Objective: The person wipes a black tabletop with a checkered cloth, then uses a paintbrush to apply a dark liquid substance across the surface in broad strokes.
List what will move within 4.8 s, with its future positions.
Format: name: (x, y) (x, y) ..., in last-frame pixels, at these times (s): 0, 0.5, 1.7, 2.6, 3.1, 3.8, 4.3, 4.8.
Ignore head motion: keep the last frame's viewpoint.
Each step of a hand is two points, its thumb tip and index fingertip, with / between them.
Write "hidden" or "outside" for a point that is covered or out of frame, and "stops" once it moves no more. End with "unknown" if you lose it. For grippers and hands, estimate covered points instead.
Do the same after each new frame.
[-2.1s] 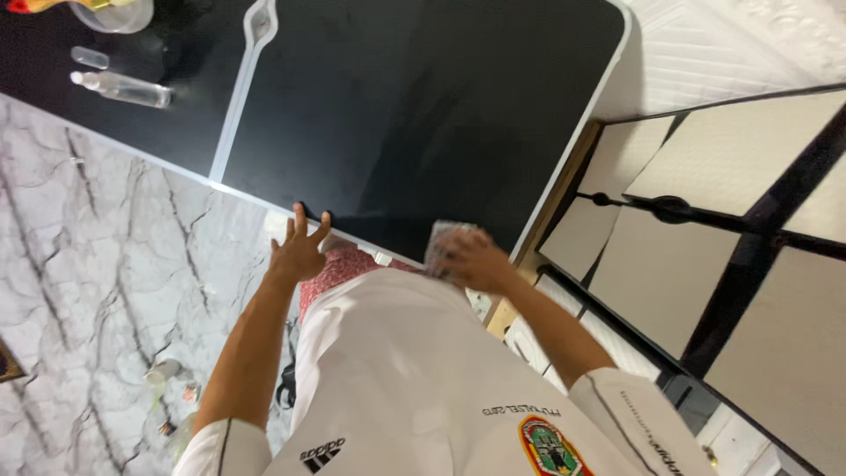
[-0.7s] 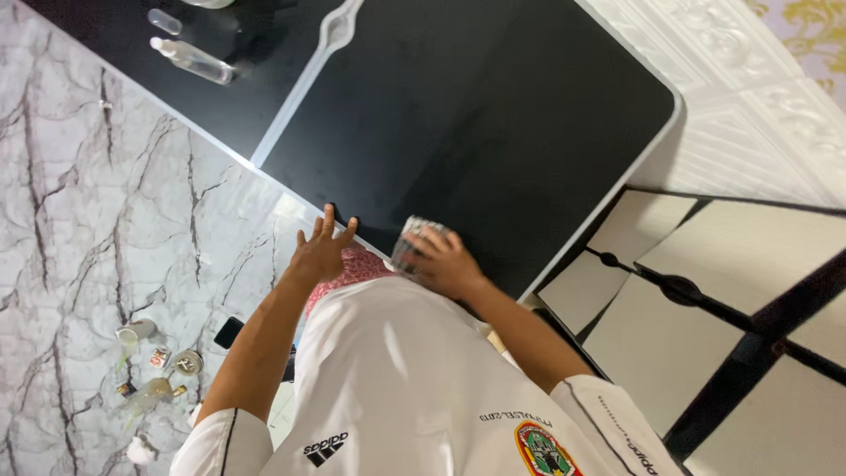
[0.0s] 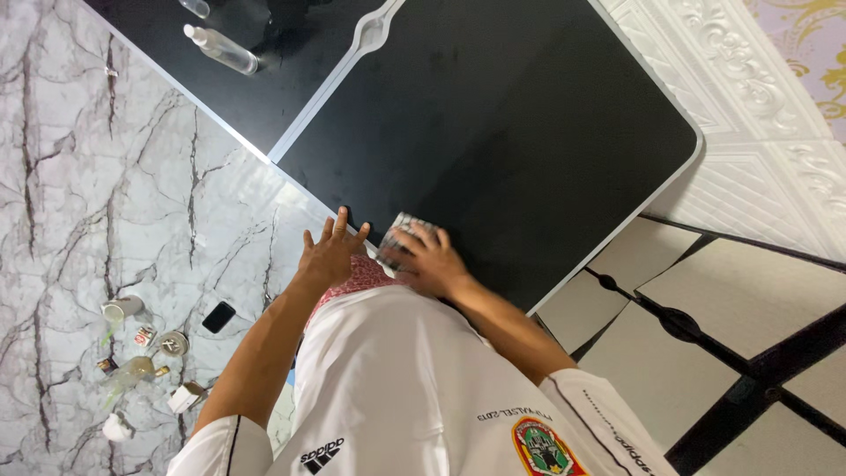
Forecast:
checkered cloth: (407, 241) (429, 207) (482, 202) (444, 258) (493, 275) (491, 262) (350, 164) (337, 141)
left hand: (336, 263)/(368, 224) (341, 263)/(369, 224) (330, 260)/(365, 220) (327, 250)/(362, 213) (327, 247)/(359, 212) (291, 219)/(307, 185) (164, 96)/(157, 68) outside
right hand: (395, 277)/(381, 249) (419, 239)/(406, 209) (462, 237)/(461, 202) (431, 300)/(423, 273) (469, 312)/(474, 272) (497, 264)/(512, 253) (369, 166)/(365, 158) (338, 139)/(353, 127)

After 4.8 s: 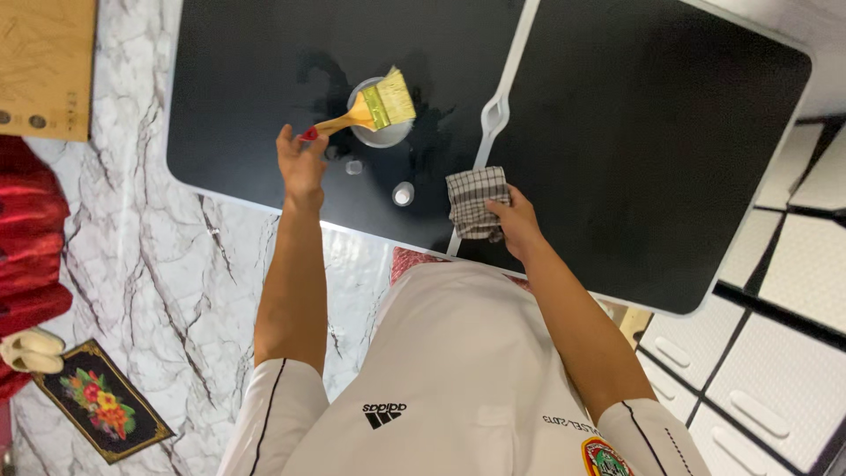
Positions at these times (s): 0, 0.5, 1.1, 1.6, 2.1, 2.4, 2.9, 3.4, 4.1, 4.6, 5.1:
yellow paintbrush with red tip: (365, 112) (359, 122) (330, 129) (332, 133) (649, 240) (695, 286) (713, 213) (681, 194) (718, 216) (768, 229) (807, 238)
left hand: (322, 138)/(286, 128) (315, 140)/(313, 134) (285, 152)/(280, 148) (269, 152)/(263, 149) (492, 225)/(501, 216) (626, 313)/(653, 305) (539, 297)/(540, 268) (519, 306)/(510, 277) (520, 305)/(512, 277) (516, 304)/(509, 274) (511, 300)/(505, 271)
right hand: (489, 200)/(490, 184) (489, 211)/(506, 193) (519, 239)/(528, 228) (514, 247)/(525, 234) (530, 267)/(559, 239) (584, 273)/(598, 256) (703, 209)/(706, 195) (663, 188)/(657, 177) (711, 212)/(710, 204) (764, 230)/(763, 222) (802, 231)/(807, 227)

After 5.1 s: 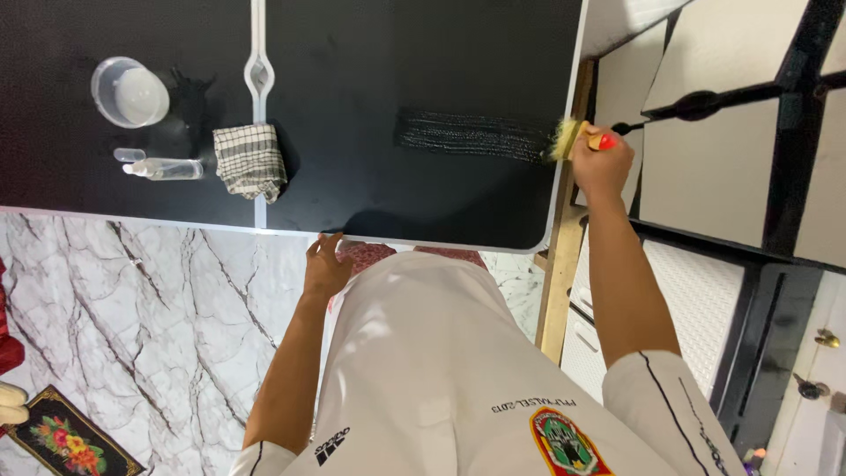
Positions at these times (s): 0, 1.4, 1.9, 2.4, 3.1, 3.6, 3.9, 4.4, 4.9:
yellow paintbrush with red tip: (580, 139) (509, 176) (532, 181) (452, 183) (426, 193) (529, 200) (563, 191) (542, 150) (422, 140)
left hand: (349, 258)/(339, 230) (320, 266)/(315, 237) (327, 271)/(319, 241) stops
right hand: (583, 134)/(588, 130) (514, 177)/(517, 169) (538, 182)/(540, 175) (453, 183)/(453, 172) (431, 194)/(431, 186) (536, 202)/(538, 195) (567, 191)/(569, 181) (544, 149)/(548, 141) (422, 140)/(425, 131)

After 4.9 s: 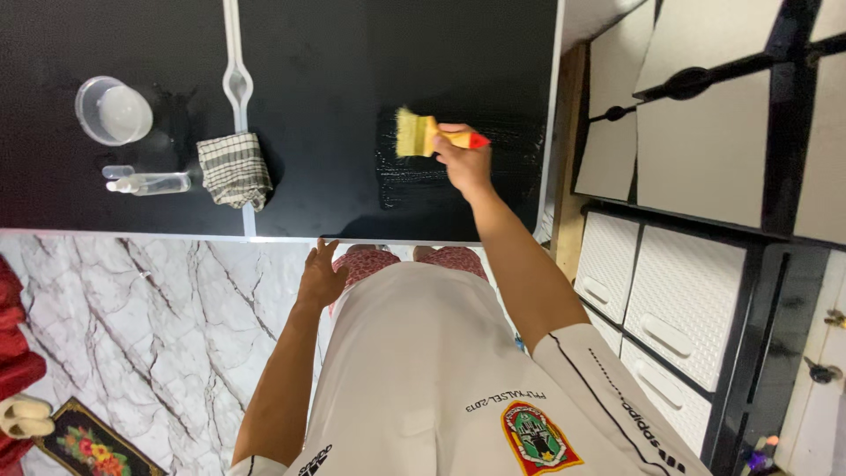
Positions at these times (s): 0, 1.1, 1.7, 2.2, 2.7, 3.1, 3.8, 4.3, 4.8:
yellow paintbrush with red tip: (436, 136) (561, 149) (545, 213) (415, 216) (422, 228) (491, 236) (405, 229) (505, 242) (548, 209)
left hand: (345, 269)/(336, 240) (355, 265)/(354, 246) (355, 268)/(358, 242) (339, 290)/(334, 266) (325, 293)/(317, 271) (314, 278)/(309, 253) (338, 302)/(331, 282) (360, 298)/(353, 279) (375, 296)/(365, 279)
right hand: (437, 137)/(438, 127) (564, 151)/(570, 149) (548, 209)/(551, 210) (415, 213)/(417, 208) (421, 225)/(424, 225) (488, 235)/(491, 235) (404, 234)/(409, 227) (507, 245)/(513, 242) (549, 210)/(556, 205)

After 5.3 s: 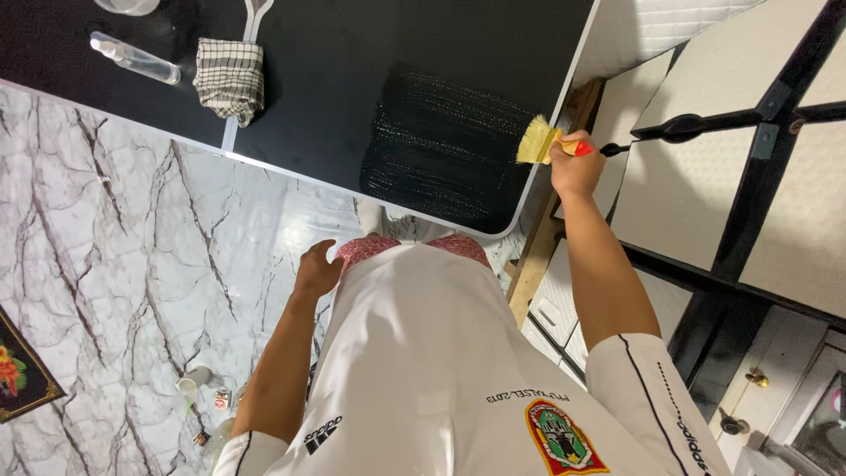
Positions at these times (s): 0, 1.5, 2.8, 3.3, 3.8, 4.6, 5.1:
yellow paintbrush with red tip: (551, 143) (463, 192) (462, 154) (474, 156) (445, 158) (428, 146) (415, 126)
left hand: (341, 258)/(332, 240) (323, 207)/(312, 201) (336, 213)/(320, 212) (336, 204)/(347, 172) stops
right hand: (555, 143)/(562, 145) (465, 196)/(467, 193) (461, 157)/(465, 150) (474, 161)/(479, 153) (442, 160)/(443, 154) (431, 142)/(430, 149) (419, 133)/(415, 123)

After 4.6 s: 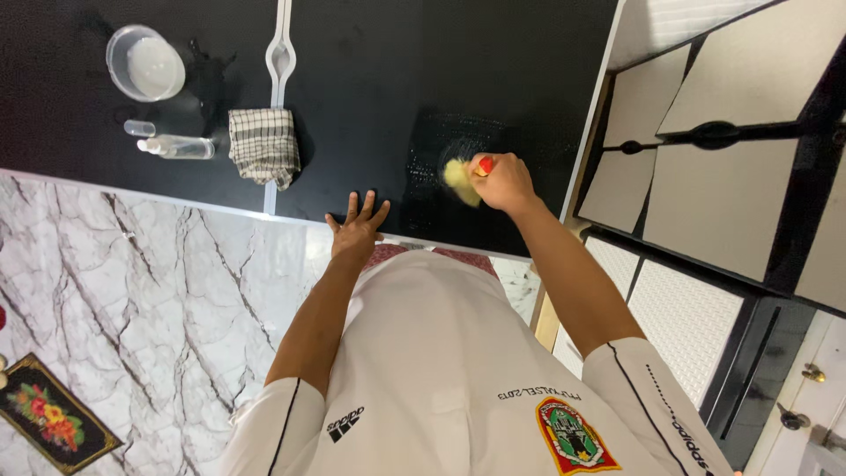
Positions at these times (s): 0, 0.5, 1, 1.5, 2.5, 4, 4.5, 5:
yellow paintbrush with red tip: (469, 176) (456, 158) (446, 160) (433, 165) (441, 156) (544, 169) (556, 198) (547, 223)
right hand: (473, 172)/(472, 178) (461, 164)/(457, 156) (453, 172)/(444, 165) (434, 167)/(431, 170) (433, 151)/(433, 150) (543, 163)/(549, 172) (553, 197)/(553, 188) (545, 209)/(557, 218)

